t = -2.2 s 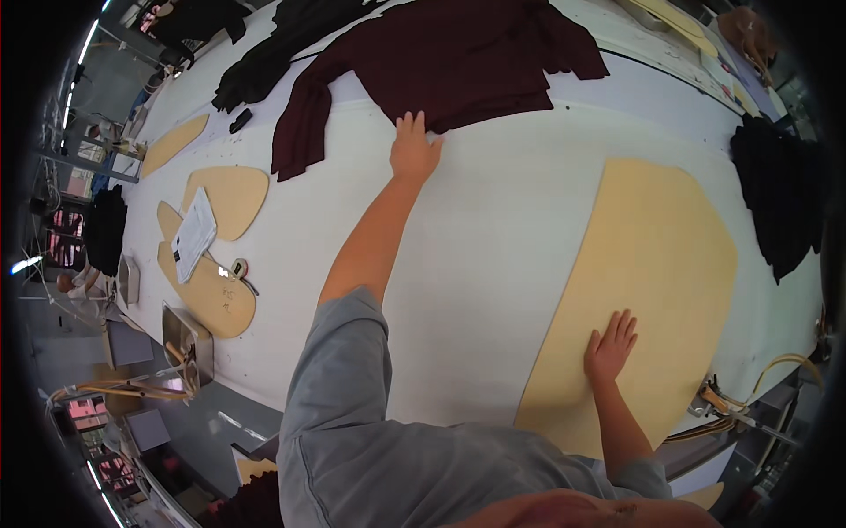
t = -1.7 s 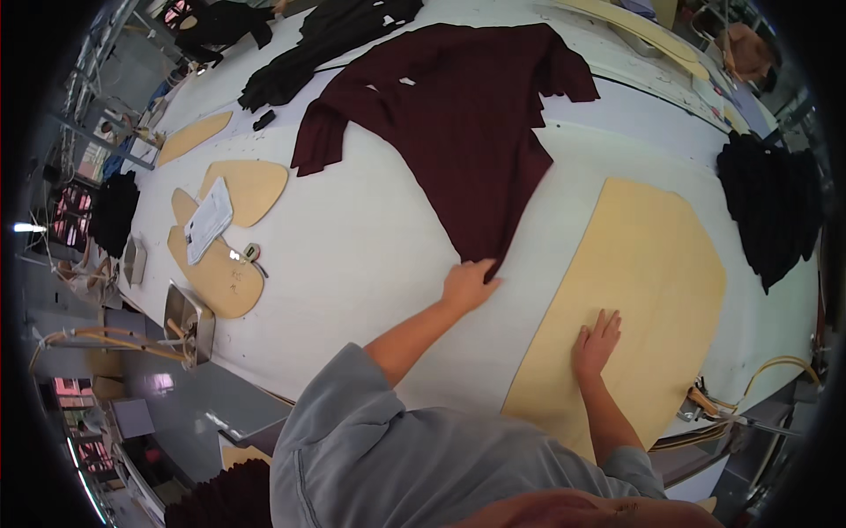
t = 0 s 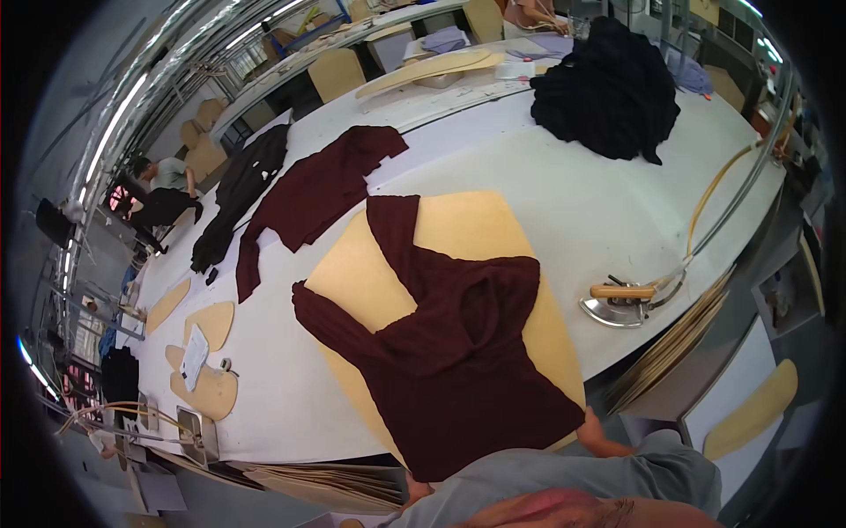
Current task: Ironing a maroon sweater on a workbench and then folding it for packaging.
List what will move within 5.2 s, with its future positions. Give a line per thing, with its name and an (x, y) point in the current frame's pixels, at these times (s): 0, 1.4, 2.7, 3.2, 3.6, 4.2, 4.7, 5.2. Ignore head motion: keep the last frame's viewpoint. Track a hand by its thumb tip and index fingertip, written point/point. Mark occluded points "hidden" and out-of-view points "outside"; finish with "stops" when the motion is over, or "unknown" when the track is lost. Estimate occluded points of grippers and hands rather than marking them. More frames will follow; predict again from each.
large tan torso-shaped board: (456, 231) (456, 231) (326, 92) (306, 106) (301, 114) (315, 106) (315, 103) (334, 90)
maroon cable-knit sweater: (456, 370) (429, 251) (419, 256) (410, 267) (399, 268) (418, 271) (412, 266) (422, 257)
left hand: (409, 458)/(393, 457) (361, 387)/(355, 384) (234, 235)/(231, 233) (221, 180)/(236, 189) (185, 263)/(199, 253) (223, 179)/(234, 166) (191, 271)/(202, 261) (196, 256)/(210, 250)
right hand: (572, 421)/(579, 415) (579, 316)/(577, 297) (422, 98)/(449, 94) (383, 85)/(407, 90) (501, 77)/(497, 86) (355, 84)/(365, 84) (518, 81)/(514, 82) (531, 78)/(524, 82)

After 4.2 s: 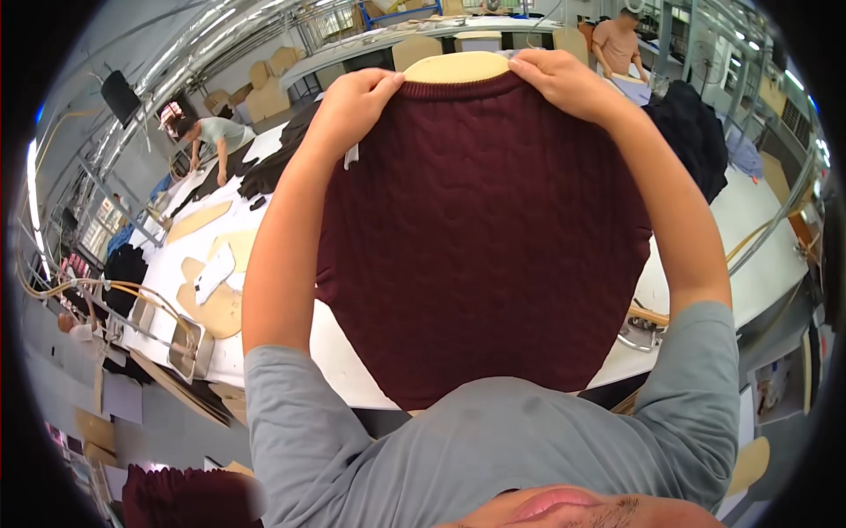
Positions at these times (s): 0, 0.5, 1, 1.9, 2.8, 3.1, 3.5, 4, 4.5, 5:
large tan torso-shaped board: (456, 67) (451, 68) (461, 67) (423, 399) (564, 386) (565, 381) (495, 394) (503, 393) (517, 394) (500, 402)
maroon cable-knit sweater: (482, 238) (476, 232) (482, 231) (482, 243) (470, 260) (473, 261) (489, 292) (490, 321) (486, 332) (487, 339)
left hand: (390, 82)/(392, 80) (297, 156)/(307, 154) (309, 144)/(320, 146) (276, 175)/(282, 178) (379, 332)/(378, 336) (355, 281)/(359, 282) (386, 351)/(394, 362) (405, 412)/(415, 409) (392, 410)/(405, 408) (392, 407)/(403, 407)
right hand: (523, 62)/(520, 66) (619, 105)/(613, 105) (627, 107)/(619, 109) (614, 139)/(605, 127) (606, 300)/(604, 299) (613, 246)/(610, 249) (610, 317)/(605, 319) (598, 375)/(595, 378) (595, 378)/(587, 382) (593, 375)/(588, 383)

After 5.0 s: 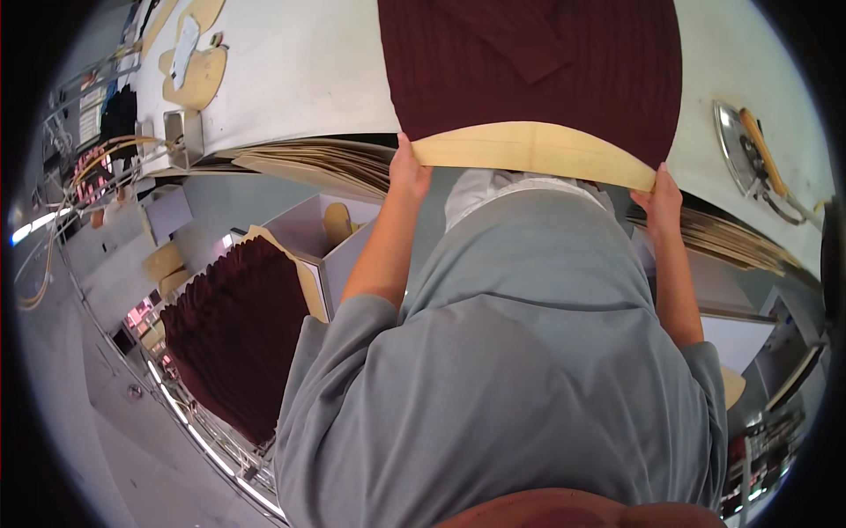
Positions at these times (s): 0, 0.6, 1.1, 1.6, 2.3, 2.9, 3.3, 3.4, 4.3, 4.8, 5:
large tan torso-shaped board: (531, 145) (613, 175) stops
maroon cable-knit sweater: (529, 53) (516, 5) outside outside stops
steam iron with wooden handle: (749, 152) (749, 152) (749, 152) (737, 140) outside hidden outside outside hidden outside outside
left hand: (392, 132)/(408, 129) (457, 73)/(456, 49) (213, 31)/(212, 31) outside outside outside (592, 25)/outside (593, 41)/(591, 8) (585, 65)/(589, 32) (569, 80)/(564, 45) (561, 89)/(560, 56)
right hand: (658, 164)/(649, 168) (601, 62)/(605, 32) unknown

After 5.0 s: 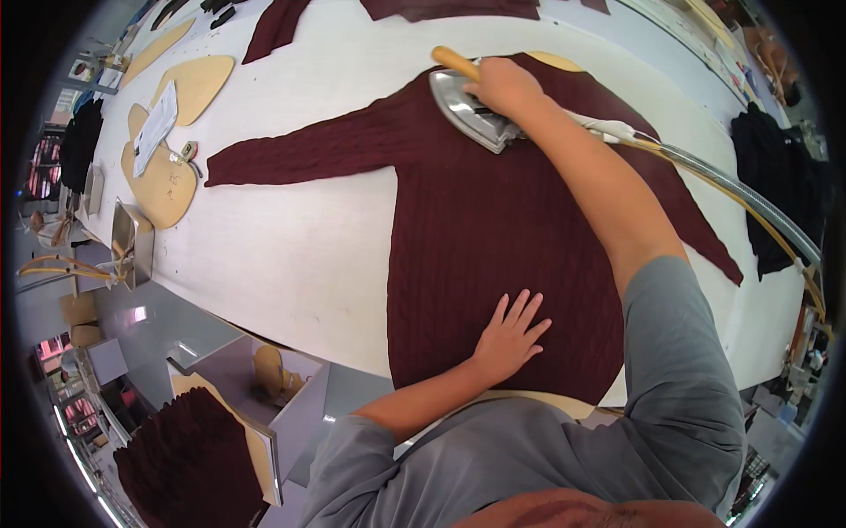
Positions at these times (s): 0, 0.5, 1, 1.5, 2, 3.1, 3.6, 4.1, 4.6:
steam iron with wooden handle: (472, 103) (637, 190) (425, 225) (646, 285) (446, 301) (520, 397) (538, 396) (609, 399) (479, 413)
left hand: (538, 346)/(544, 315) (516, 365)/(531, 339) (518, 394)/(536, 372) (498, 405)/(524, 384) (496, 409)/(520, 397) (440, 403)/(425, 387) (536, 421)/(543, 401) (556, 419)/(562, 393) (438, 398)/(422, 383)
right hand: (468, 87)/(485, 84) (633, 172)/(644, 180) (434, 199)/(444, 189) (648, 260)/(654, 266) (433, 297)/(442, 287) (510, 362)/(519, 352) (536, 354)/(546, 344) (598, 352)/(611, 345) (475, 359)/(489, 346)

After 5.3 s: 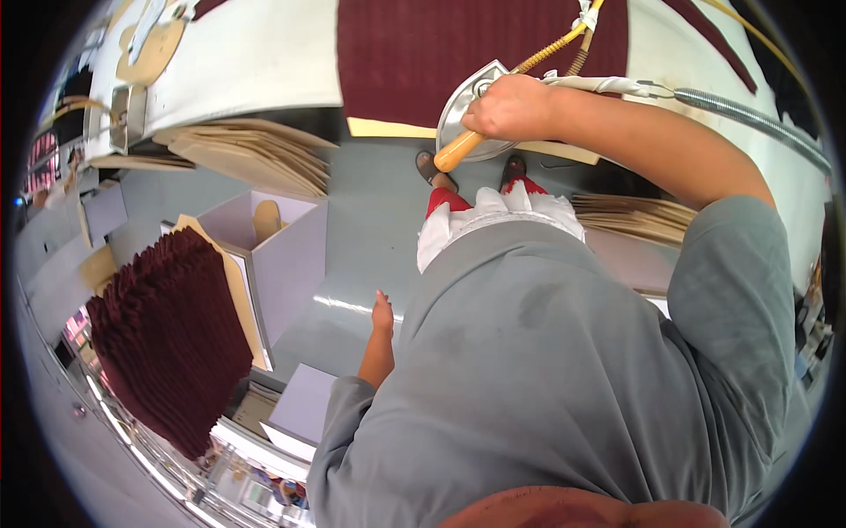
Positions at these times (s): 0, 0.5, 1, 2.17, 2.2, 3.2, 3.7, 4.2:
large tan torso-shaped board: (416, 132) (416, 132) (416, 132) (416, 132) (416, 132) outside (518, 139) (483, 123)
maroon cable-knit sweater: (469, 33) (469, 33) (469, 33) (469, 33) (469, 33) outside outside (472, 1)
steam iron with wooden handle: (473, 114) (634, 138) (365, 96) (694, 134) stops
left hand: (378, 286)/(386, 293) (367, 274)/(377, 277) (357, 176)/(368, 192) (452, 157)/(456, 120) (447, 158)/(451, 121) (558, 59)/(584, 70) (309, 39)/(340, 39) (339, 99)/(344, 111)
right hand: (491, 121)/(494, 118) (645, 151)/(648, 140) (355, 102)/(356, 100) (513, 137)/(511, 119) (515, 139)/(512, 120) (509, 11)/outside (576, 170)/(568, 148) (554, 152)/(541, 146)

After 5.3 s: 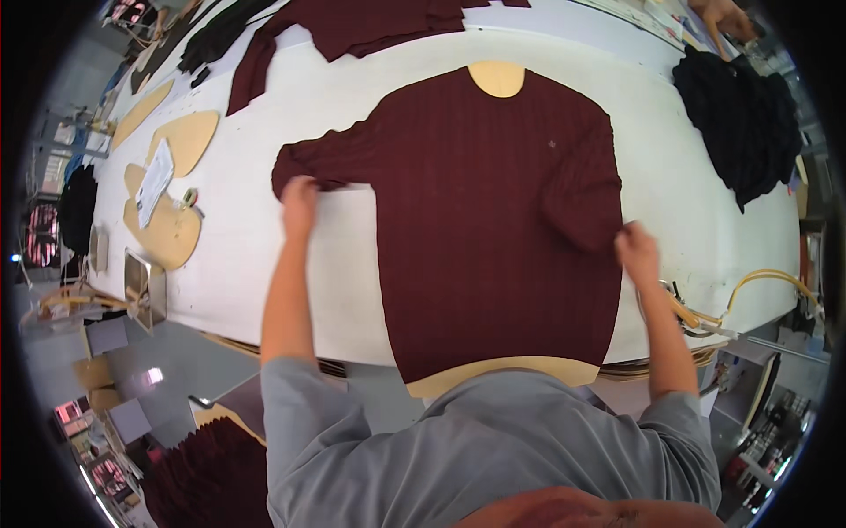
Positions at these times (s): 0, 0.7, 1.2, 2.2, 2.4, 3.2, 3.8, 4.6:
steam iron with wooden handle: (671, 308) (671, 308) (668, 274) (453, 74) (476, 75) (474, 82) (518, 77) (661, 220)
left hand: (309, 188)/(308, 176) (375, 178)/(367, 182) (550, 310)/(560, 273) (329, 207)/(328, 216) (334, 207)/(328, 217) (330, 210)/(328, 218) (329, 208)/(328, 216) (476, 123)/(462, 97)
right hand: (623, 236)/(626, 232) (648, 227)/(651, 218) (683, 272)/(684, 248) (447, 60)/(456, 60) (475, 63)/(482, 64) (475, 67)/(484, 66) (521, 66)/(532, 67) (606, 166)/(612, 137)

